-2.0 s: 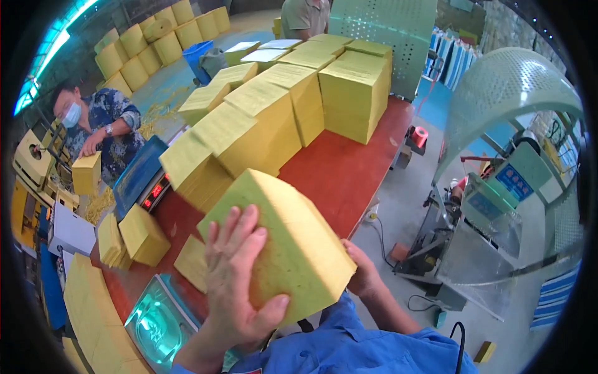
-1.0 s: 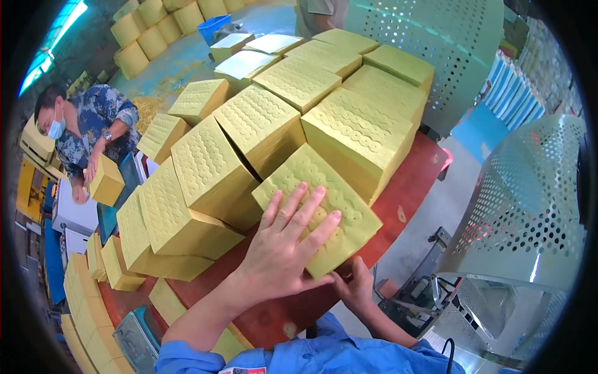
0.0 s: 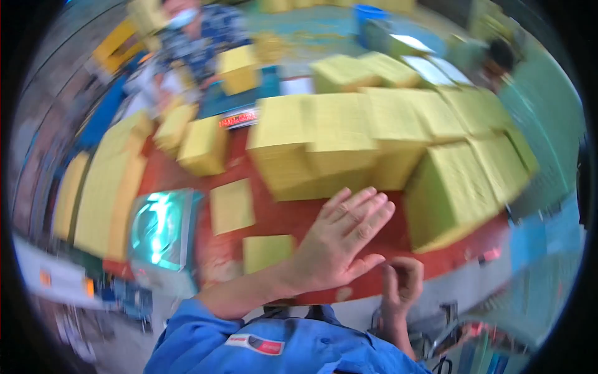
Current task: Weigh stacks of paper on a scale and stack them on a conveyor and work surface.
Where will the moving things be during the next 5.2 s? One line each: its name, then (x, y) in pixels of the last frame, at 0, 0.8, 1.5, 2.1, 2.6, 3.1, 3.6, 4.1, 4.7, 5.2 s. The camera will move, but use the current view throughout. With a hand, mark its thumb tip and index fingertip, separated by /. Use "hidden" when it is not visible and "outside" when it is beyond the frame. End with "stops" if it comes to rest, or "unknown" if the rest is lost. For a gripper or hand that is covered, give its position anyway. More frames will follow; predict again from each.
yellow embossed paper stack: hidden (89, 256) (105, 239) (110, 266) (109, 269) (136, 220) (143, 222) stops
yellow embossed paper stack: hidden (116, 202) (116, 202) (116, 202) (116, 202) (116, 202) (116, 202) (117, 199) (124, 212) (126, 262)
left hand: (377, 260)/(390, 208) (107, 284)/(95, 272) (118, 249)/(110, 239) (120, 275)/(114, 262) (101, 272)/(104, 262) (144, 230)/(156, 225) (118, 242)/(125, 234) (119, 203)/(114, 192) (125, 219)/(121, 206) (128, 281)/(120, 262)
right hand: (387, 269)/(393, 265) (123, 268)/(120, 261) (117, 230)/(115, 222) (151, 292)/(150, 285) (130, 288)/(130, 278) (126, 242)/(121, 226) (127, 238)/(120, 221) (115, 194)/(113, 185) (124, 205)/(124, 199) (124, 263)/(122, 254)

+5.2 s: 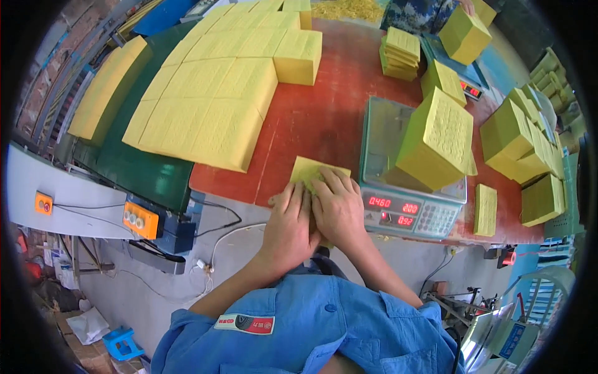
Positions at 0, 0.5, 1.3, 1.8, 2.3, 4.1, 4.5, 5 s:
yellow embossed paper stack: (318, 189) (309, 210) (298, 202) (303, 210) (310, 210) (467, 113) (469, 117) (471, 112)
left hand: (319, 223)/(306, 189) (342, 267)/(349, 251) (277, 214)/(281, 200) (284, 222)/(281, 209) (286, 221)/(284, 202) (447, 78)/(439, 93) (449, 79)/(438, 99) (436, 72)/(449, 85)
right hand: (318, 192)/(316, 175) (297, 184)/(290, 170) (322, 199)/(330, 201) (330, 221)/(334, 211) (335, 230)/(340, 214) (488, 123)/(470, 131) (490, 127)/(470, 134) (505, 138)/(488, 120)

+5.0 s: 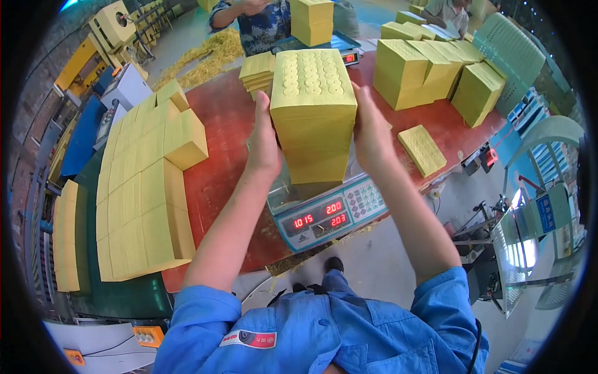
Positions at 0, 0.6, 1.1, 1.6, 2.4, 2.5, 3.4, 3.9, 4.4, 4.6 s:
thin bunch of yellow paper sheets: hidden hidden hidden hidden hidden hidden (305, 68) (312, 73) (315, 112) (320, 128)
left hand: (259, 93)/(291, 86) (273, 109)/(284, 96) (274, 149)/(275, 113) (266, 213)/(277, 172) (267, 182)/(285, 155) (295, 179)/(295, 149) (298, 93)/(300, 88) (314, 99)/(310, 99) (313, 157)/(304, 142) (286, 160)/(278, 141)
right hand: (368, 89)/(351, 84) (361, 90)/(340, 85) (380, 130)/(361, 113) (403, 197)/(385, 172) (402, 182)/(383, 162) (399, 177)/(381, 159) (343, 90)/(342, 82) (364, 93)/(363, 85) (358, 136)/(358, 116) (367, 158)/(370, 134)

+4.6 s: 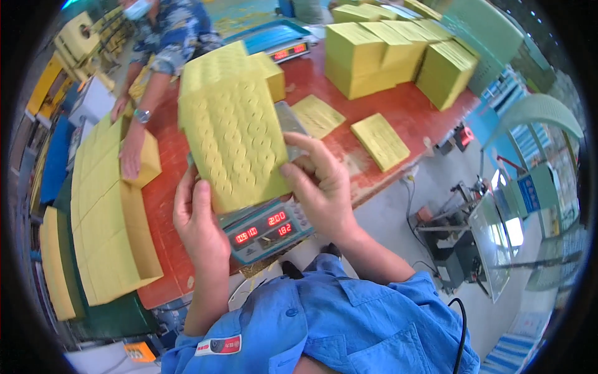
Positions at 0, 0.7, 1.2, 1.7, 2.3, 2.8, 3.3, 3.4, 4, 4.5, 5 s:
yellow embossed paper stack: (252, 156) (252, 156) (252, 156) (252, 156) (252, 156) (252, 156) (253, 183) (254, 197) (287, 190) (374, 144) (422, 119)
yellow embossed paper stack: (213, 67) (213, 67) (213, 67) (213, 67) (213, 67) (213, 67) (230, 131) (232, 145) (246, 161) (381, 136) (424, 93)
thin bunch of yellow paper sheets: (235, 142) (373, 144) (370, 145) (376, 139) stops
left hand: (202, 184)/(195, 163) (361, 151)/(362, 158) (364, 159)/(356, 155) (365, 178)/(364, 173) (222, 232)/(217, 228) (184, 78)/(180, 73) (243, 89)/(234, 69) (246, 106)/(238, 76) (249, 125)/(248, 96) (410, 90)/(411, 77) (442, 92)/(438, 71)
right hand: (287, 170)/(289, 141) (397, 151)/(393, 140) (397, 149)/(394, 136) (383, 183)/(375, 166) (282, 205)/(270, 186) (261, 107)/(257, 77) (281, 130)/(271, 102) (309, 171)/(297, 154) (305, 201)/(287, 203) (392, 173)/(370, 170) (440, 123)/(428, 124)

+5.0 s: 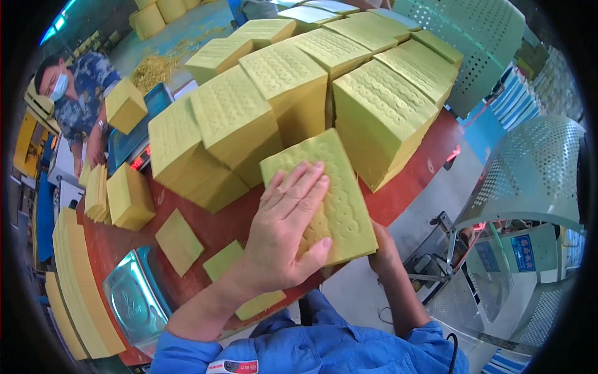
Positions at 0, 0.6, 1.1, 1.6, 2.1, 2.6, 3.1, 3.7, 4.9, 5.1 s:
yellow embossed paper stack: (325, 229) hidden hidden (329, 182) stops
yellow embossed paper stack: (318, 198) (339, 164) (337, 141) (316, 167) stops
yellow embossed paper stack: (99, 345) (99, 345) (99, 345) (99, 345) (99, 345) (99, 345) (105, 342) (130, 358) (110, 305) (109, 308)
left hand: (316, 241)/(321, 180) (370, 206)/(361, 143) (370, 172)/(356, 119) (252, 307)/(233, 283) outside (104, 351)/(98, 347) (111, 345)/(105, 339) (143, 369)/(130, 361) (124, 329)/(131, 319) (117, 350)/(123, 338)
right hand: (370, 217)/(352, 217) (358, 238)/(359, 233) (351, 214)/(352, 214) (281, 296)/(283, 285) (137, 366)/(132, 360) (105, 339)/(99, 334) (108, 335)/(101, 330) (173, 369)/(170, 361) (113, 317)/(106, 313) (114, 324)/(106, 320)

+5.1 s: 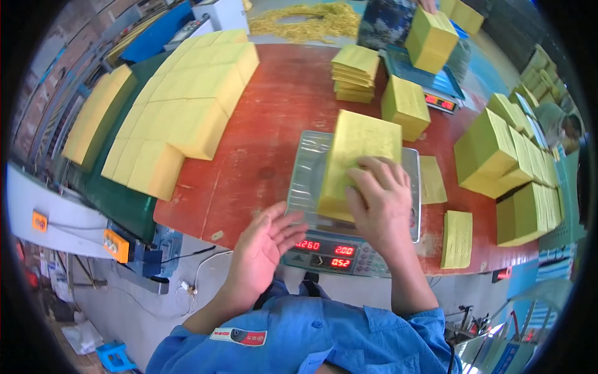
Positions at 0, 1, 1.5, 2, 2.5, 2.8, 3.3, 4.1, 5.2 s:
yellow embossed paper stack: (199, 127) (202, 124) (206, 153) (216, 216) (218, 237) (215, 242) (238, 220) (377, 124) (376, 119)
left hand: (262, 215)/(287, 207) (199, 131)/(197, 120) (202, 159)/(199, 151) (202, 233)/(203, 220) (194, 253)/(209, 236) (206, 257)/(211, 240) (196, 241)/(212, 223) (356, 95)/(356, 108) (310, 132)/(333, 127)
right hand: (357, 189)/(357, 176) (206, 114)/(206, 102) (212, 142)/(217, 139) (217, 201)/(223, 185) (229, 243)/(241, 224) (231, 250)/(245, 229) (298, 239)/(301, 213) (413, 142)/(400, 137) (417, 166)/(399, 150)

